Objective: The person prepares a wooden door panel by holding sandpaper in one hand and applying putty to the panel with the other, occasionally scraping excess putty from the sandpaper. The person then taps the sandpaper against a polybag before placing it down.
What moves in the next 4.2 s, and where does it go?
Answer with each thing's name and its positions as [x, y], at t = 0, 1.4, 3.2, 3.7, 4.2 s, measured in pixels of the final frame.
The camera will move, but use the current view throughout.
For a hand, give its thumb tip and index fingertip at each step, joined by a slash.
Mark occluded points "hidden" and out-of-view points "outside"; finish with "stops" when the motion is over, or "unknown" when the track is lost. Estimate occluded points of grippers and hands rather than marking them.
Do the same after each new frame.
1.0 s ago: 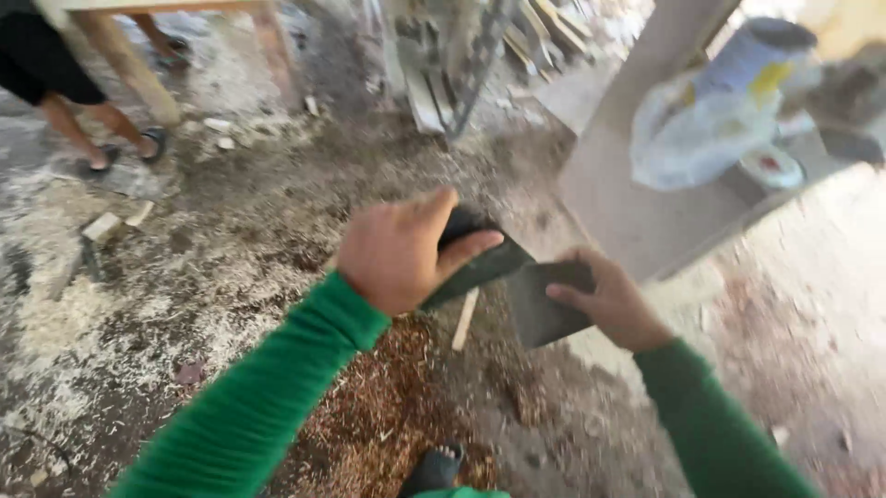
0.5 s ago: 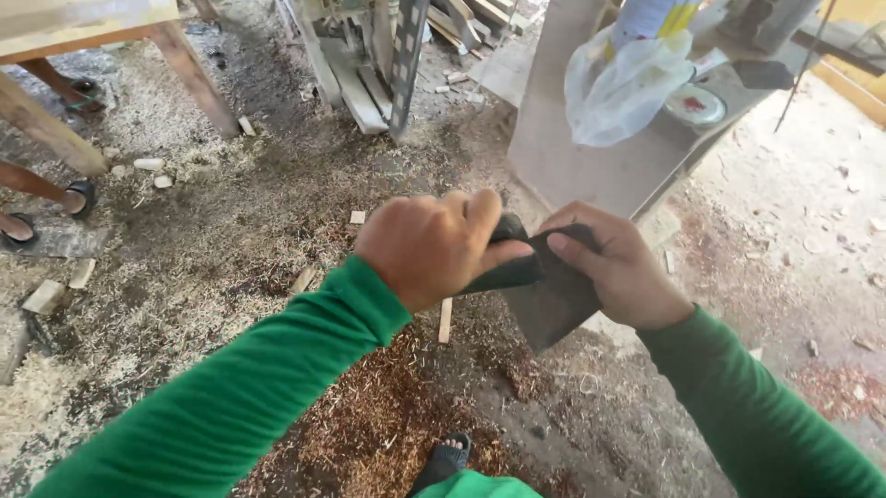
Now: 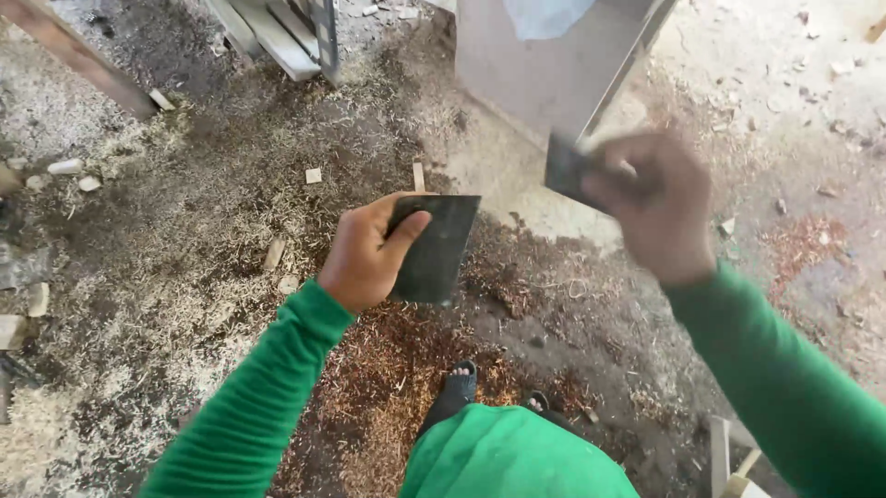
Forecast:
dark metal putty scraper: [431, 248] [500, 267] outside outside hidden
blue-gray metal putty scraper: [581, 173] [598, 332] outside outside hidden
left hand: [427, 214]/[433, 205] [499, 254]/[495, 259] unknown
right hand: [591, 177]/[602, 164] [622, 317]/[619, 316] outside [638, 108]/[627, 118] unknown

